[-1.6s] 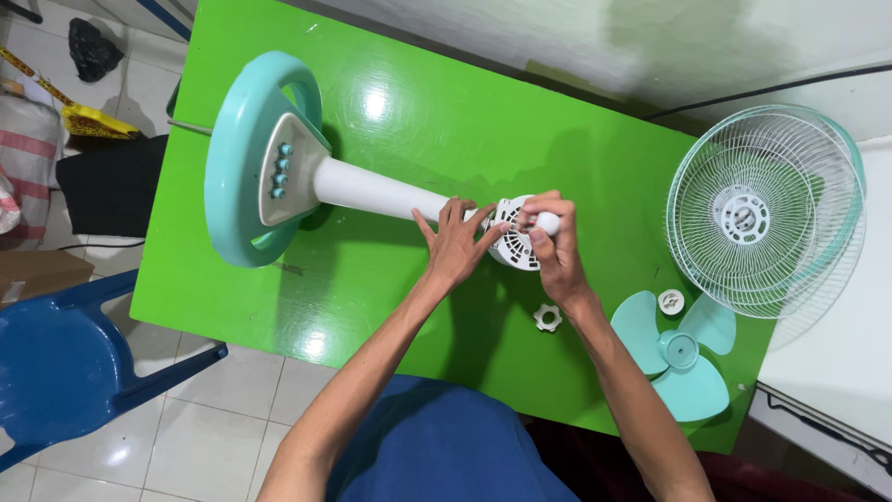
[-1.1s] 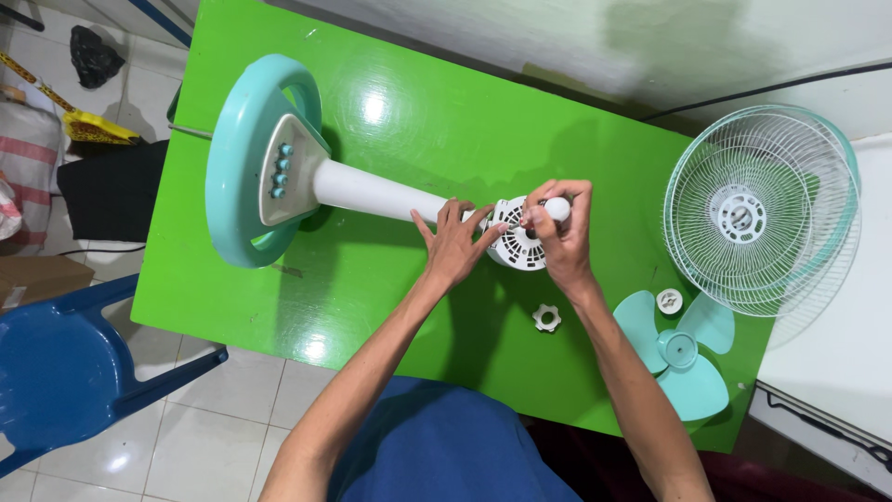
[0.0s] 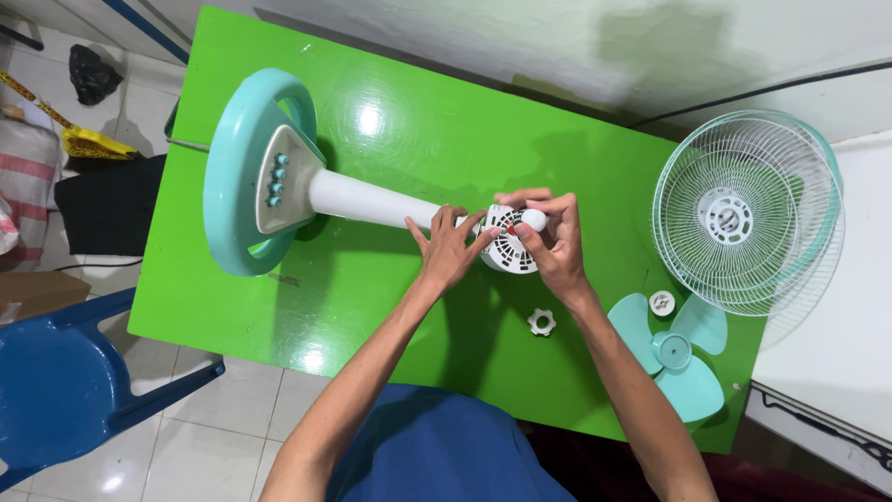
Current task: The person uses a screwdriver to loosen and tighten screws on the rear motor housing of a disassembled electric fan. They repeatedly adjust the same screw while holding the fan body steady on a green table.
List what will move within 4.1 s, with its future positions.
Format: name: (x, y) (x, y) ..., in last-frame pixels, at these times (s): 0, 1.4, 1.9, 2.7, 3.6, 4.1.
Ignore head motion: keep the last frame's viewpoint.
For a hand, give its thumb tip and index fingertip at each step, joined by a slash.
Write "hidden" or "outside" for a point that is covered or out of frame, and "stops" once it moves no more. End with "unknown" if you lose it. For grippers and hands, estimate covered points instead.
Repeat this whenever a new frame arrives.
right hand: (523, 227)/(535, 208) (514, 223)/(517, 205) (527, 210)/(515, 193) (527, 215)/(515, 199) (518, 219)/(533, 202) (535, 204)/(509, 193)

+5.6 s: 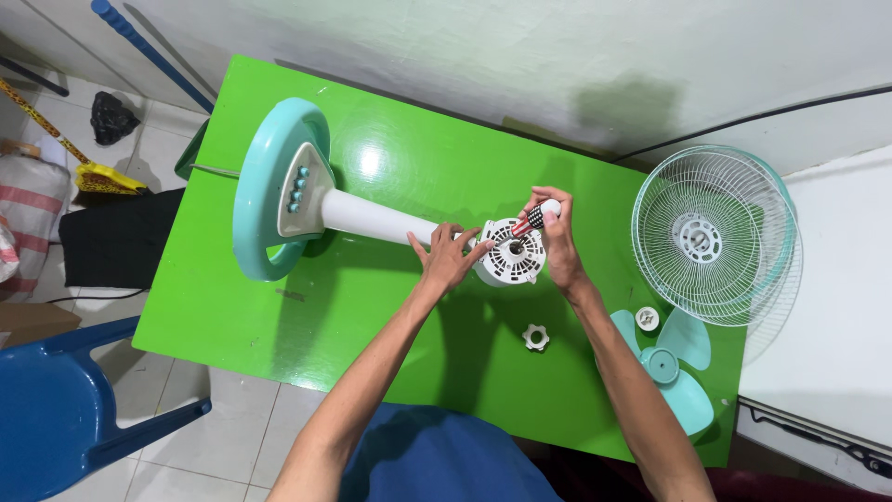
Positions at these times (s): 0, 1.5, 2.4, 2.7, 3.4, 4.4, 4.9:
screwdriver with white-capped flag-pattern handle: (527, 224) (509, 223) (516, 226) (504, 223) stops
right hand: (547, 213)/(536, 193) (515, 214)/(510, 200) (510, 211)/(514, 210) (503, 221)/(504, 198) (536, 227)/(512, 204) (506, 233)/(526, 211) (519, 228)/(511, 209)

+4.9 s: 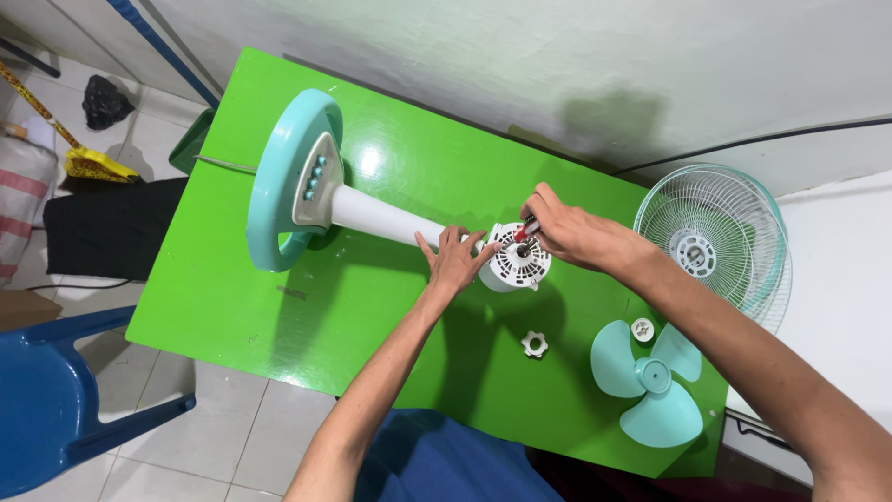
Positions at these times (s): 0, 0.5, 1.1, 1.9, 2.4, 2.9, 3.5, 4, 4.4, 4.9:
right hand: (536, 234)/(528, 215) (526, 234)/(533, 208) (529, 237)/(552, 215) (519, 228)/(547, 213) (530, 245)/(536, 220) (515, 233)/(507, 213) (527, 221)/(519, 206) (530, 214)/(550, 207) (529, 218)/(532, 202) (531, 226)/(526, 203)

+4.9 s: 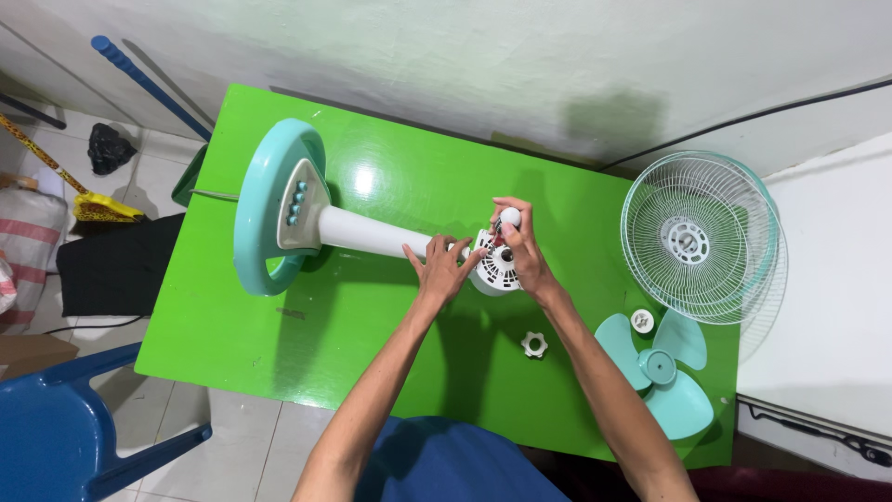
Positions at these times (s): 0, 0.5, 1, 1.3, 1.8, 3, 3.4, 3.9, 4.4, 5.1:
screwdriver with white-capped flag-pattern handle: (503, 229) (501, 233) (500, 233) (500, 234) (508, 229) (500, 246) (491, 239) (489, 239) (503, 234) (483, 244)
left hand: (483, 253)/(468, 242) (484, 254)/(467, 240) (483, 253)/(467, 240) (483, 254)/(468, 241) (415, 271)/(417, 219) (405, 263)/(409, 228) stops
right hand: (505, 228)/(500, 206) (489, 228)/(504, 218) (502, 228)/(492, 212) (502, 228)/(494, 219) (507, 234)/(507, 207) (489, 239)/(511, 236) (494, 235)/(491, 222) (486, 230)/(498, 228) (508, 229)/(511, 221) (488, 264)/(488, 226)

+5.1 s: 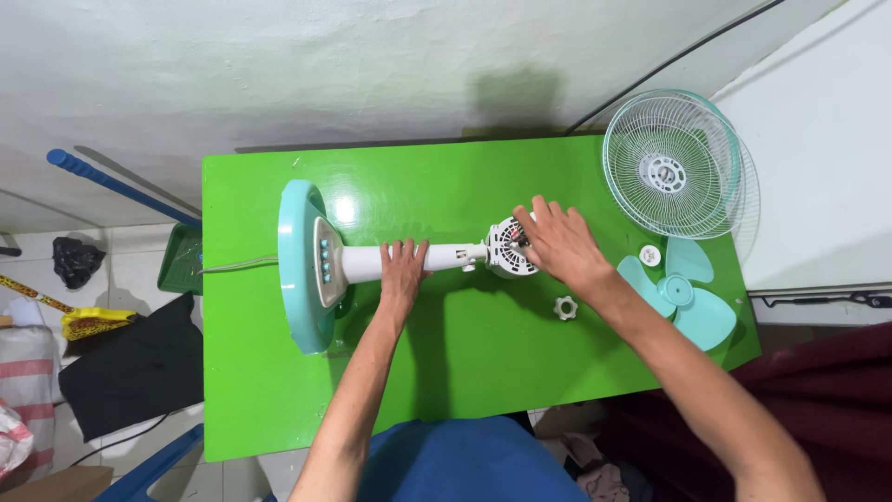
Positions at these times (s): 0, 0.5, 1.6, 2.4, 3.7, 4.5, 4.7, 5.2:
left hand: (430, 274)/(423, 240) (430, 275)/(423, 240) (430, 273)/(423, 240) (429, 276)/(422, 241) (428, 273)/(421, 239) (454, 267)/(429, 219) (503, 255)/(488, 200) (533, 236)/(533, 202)
right hand: (532, 248)/(523, 213) (515, 241)/(534, 226) (543, 244)/(534, 213) (538, 239)/(530, 215) (507, 232)/(533, 212) (511, 213)/(531, 180) (520, 215)/(533, 194) (527, 223)/(541, 206)

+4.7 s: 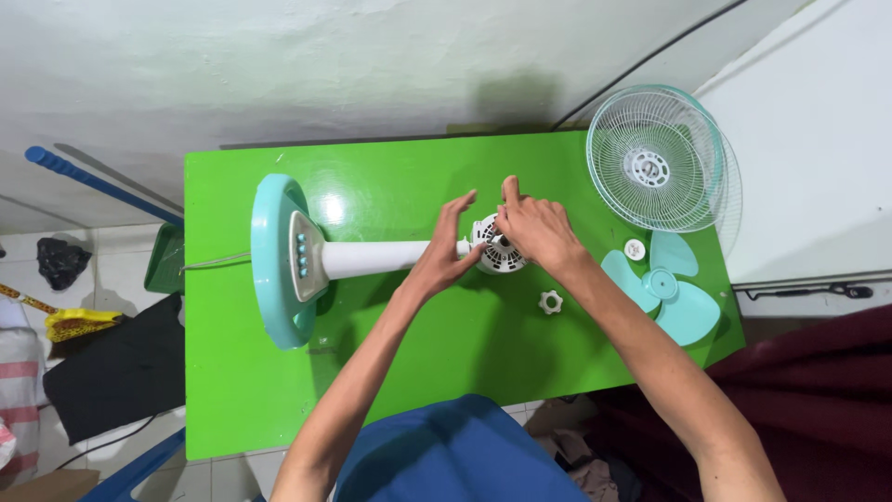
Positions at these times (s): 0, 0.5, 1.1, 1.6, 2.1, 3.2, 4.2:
screwdriver with white-capped flag-pattern handle: (500, 231) (509, 218) (510, 215) (513, 216) (511, 208) (530, 215) (518, 209)
left hand: (486, 249)/(470, 195) (516, 230)/(514, 195) (520, 225)/(513, 195) (538, 230)/(519, 216) (529, 201)/(509, 186) (558, 200)/(537, 196) (543, 191)/(530, 201)
right hand: (501, 209)/(515, 188) (509, 217)/(524, 200) (487, 271)/(518, 206) (487, 264)/(502, 214) (489, 260)/(514, 208) (489, 254)/(496, 213) (488, 263)/(512, 207)

